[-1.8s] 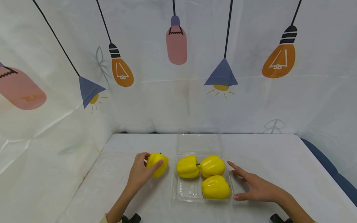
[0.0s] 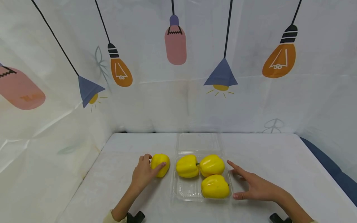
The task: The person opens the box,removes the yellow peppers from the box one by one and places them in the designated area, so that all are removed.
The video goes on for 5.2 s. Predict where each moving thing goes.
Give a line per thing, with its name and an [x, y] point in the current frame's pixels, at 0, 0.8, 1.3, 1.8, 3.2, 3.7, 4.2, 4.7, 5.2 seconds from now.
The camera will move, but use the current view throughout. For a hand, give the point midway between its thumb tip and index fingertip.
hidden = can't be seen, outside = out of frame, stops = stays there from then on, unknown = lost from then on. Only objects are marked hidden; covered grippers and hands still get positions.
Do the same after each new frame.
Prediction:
left hand: [158, 163] [160, 164] [170, 167] [182, 171] [202, 182] [209, 184] [212, 186] [215, 187] [215, 189]

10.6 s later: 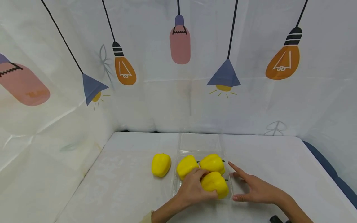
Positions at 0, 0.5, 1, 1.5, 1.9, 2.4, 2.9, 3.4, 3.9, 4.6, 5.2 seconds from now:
yellow bell pepper: [215, 185] [215, 185] [215, 184] [215, 186] [214, 185] [211, 181] [204, 176] [198, 171] [189, 166] [176, 158] [166, 154]
left hand: [216, 185] [215, 183] [214, 180] [215, 181] [214, 181] [210, 177] [204, 173] [196, 168] [188, 161] [173, 155] [163, 152]

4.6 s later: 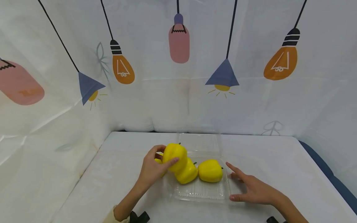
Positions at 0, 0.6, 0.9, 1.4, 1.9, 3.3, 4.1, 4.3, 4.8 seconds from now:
yellow bell pepper: [175, 158] [165, 155] [160, 153] [152, 153] [147, 153] [140, 161] stops
left hand: [172, 155] [161, 152] [156, 151] [147, 151] [142, 152] [136, 160] stops

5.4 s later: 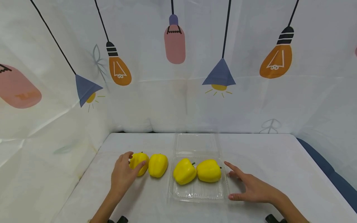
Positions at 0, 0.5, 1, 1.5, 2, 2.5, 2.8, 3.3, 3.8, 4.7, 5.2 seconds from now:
left hand: [138, 160] [150, 162] [158, 162] [169, 163] [176, 164] [182, 166] [184, 166] [186, 169] stops

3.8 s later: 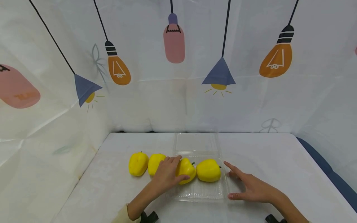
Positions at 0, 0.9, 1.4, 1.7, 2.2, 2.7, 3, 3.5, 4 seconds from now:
yellow bell pepper: [185, 171] [186, 170] [185, 169] [184, 169] [182, 168] [180, 167] [178, 167] [174, 167] [170, 168]
left hand: [186, 170] [187, 169] [187, 168] [185, 167] [182, 165] [179, 165] [177, 165] [172, 165] [168, 165]

